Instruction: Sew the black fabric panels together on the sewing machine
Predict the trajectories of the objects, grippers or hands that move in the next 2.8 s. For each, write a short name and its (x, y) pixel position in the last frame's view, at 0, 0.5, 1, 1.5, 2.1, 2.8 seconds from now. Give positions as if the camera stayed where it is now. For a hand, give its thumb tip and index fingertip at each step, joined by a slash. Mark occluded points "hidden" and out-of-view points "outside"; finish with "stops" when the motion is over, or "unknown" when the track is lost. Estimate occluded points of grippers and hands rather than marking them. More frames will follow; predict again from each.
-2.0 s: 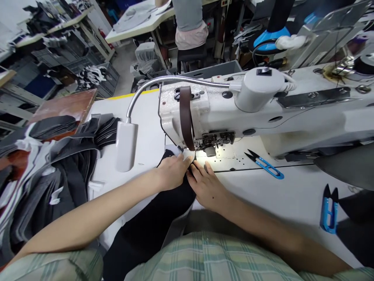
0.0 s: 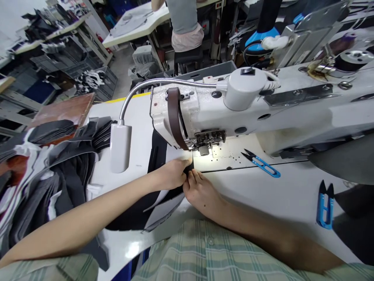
black fabric panel with grey trim: (157, 187) (162, 167) (161, 157) (160, 153) (159, 147) (150, 140)
left hand: (181, 175)/(191, 173) (184, 166)/(191, 165) (183, 163)/(187, 162) (183, 166)/(186, 166) (184, 160)/(187, 163) (183, 153)/(184, 159)
right hand: (189, 183)/(186, 178) (193, 182)/(189, 187) (190, 181)/(187, 176) (189, 178)/(186, 171) (186, 180)/(183, 173) (176, 187)/(177, 168)

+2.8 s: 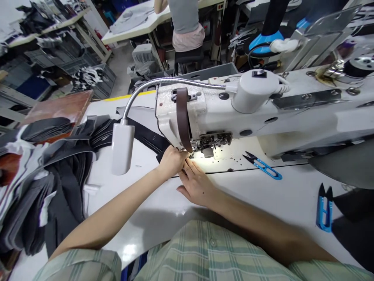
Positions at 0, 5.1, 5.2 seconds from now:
right hand: (177, 189)/(178, 169) (161, 220)/(156, 193) (154, 225)/(154, 197)

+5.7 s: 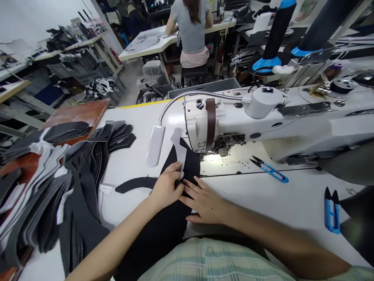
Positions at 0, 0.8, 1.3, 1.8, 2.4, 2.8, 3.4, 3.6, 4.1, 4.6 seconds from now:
black fabric panel: (164, 217) (170, 212) (171, 212) (172, 213) (174, 214) (176, 213) (175, 206) (175, 206) (177, 202) (178, 187)
narrow curved grey fabric strip: (157, 182) (165, 184) (166, 183) (168, 183) (167, 181) (169, 178) (167, 194) (167, 188) (164, 174) (170, 177)
left hand: (178, 182)/(178, 187) (197, 186)/(200, 182) (198, 186)/(201, 183) (203, 185)/(205, 182) (203, 184)/(205, 182) (200, 177)/(204, 174) (199, 178)/(203, 174) (197, 174)/(203, 170) (192, 166)/(197, 165) (195, 165)/(197, 166)
right hand: (186, 217)/(177, 197) (189, 202)/(182, 201) (190, 203)/(183, 201) (192, 205)/(184, 201) (193, 205)/(184, 200) (194, 203)/(183, 197) (192, 204)/(182, 193) (195, 203)/(186, 190) (199, 196)/(193, 182) (196, 196)/(188, 183)

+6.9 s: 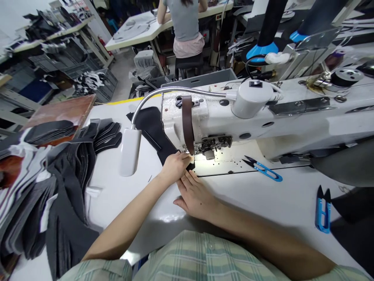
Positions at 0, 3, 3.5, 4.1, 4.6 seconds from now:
black fabric panel: (158, 138) (146, 187) (141, 221) (145, 223) (146, 222)
wide curved grey fabric strip: hidden (4, 203) (103, 195) (124, 181) (135, 175)
left hand: (184, 160)/(187, 164) outside (145, 175)/(157, 163) (160, 165)/(169, 155) (176, 171)/(183, 164)
right hand: (172, 201)/(176, 178) (170, 191)/(159, 174) (171, 187)/(160, 179) (179, 188)/(177, 187) (187, 187)/(177, 183)

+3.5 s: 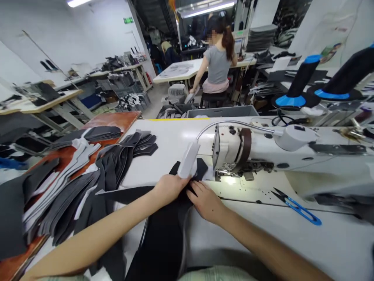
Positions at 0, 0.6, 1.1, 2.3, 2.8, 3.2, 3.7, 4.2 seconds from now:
black fabric panel: (165, 230) (172, 231) (172, 231) (177, 229) (178, 231) (178, 231) (187, 226) (188, 224)
wide curved grey fabric strip: (140, 194) (161, 184) (168, 182) (175, 178) (176, 178) (177, 178) (181, 175) (182, 184)
left hand: (176, 184)/(186, 175) (191, 177)/(198, 170) (203, 186)/(209, 182) (211, 186)/(214, 185) (210, 186)/(213, 185) (208, 188)/(213, 187) (216, 183)/(213, 184) (216, 190)/(215, 190)
right hand: (195, 203)/(186, 192) (204, 205)/(202, 204) (213, 206)/(203, 199) (220, 206)/(209, 203) (221, 207)/(211, 202) (219, 205)/(213, 203) (220, 195)/(215, 189) (217, 203)/(214, 194)

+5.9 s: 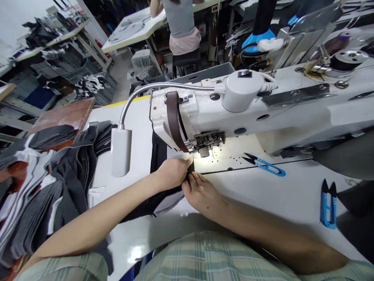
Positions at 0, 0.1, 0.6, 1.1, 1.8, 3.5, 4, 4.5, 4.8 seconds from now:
black fabric panel: (159, 181) (159, 179) (162, 163) (160, 155) (156, 148) hidden (120, 134) hidden hidden
black fabric panel: hidden hidden hidden hidden hidden outside (202, 195) (143, 195) (160, 193)
left hand: (183, 170)/(189, 163) (183, 170)/(189, 163) (184, 166)/(188, 163) (183, 165)/(186, 165) (184, 158)/(184, 163) unknown
right hand: (188, 184)/(186, 181) (189, 183)/(187, 182) (191, 181)/(189, 177) (190, 181)/(188, 174) (187, 181)/(183, 173) outside (201, 225)/(203, 223) (137, 198)/(143, 194) (178, 212)/(161, 199)

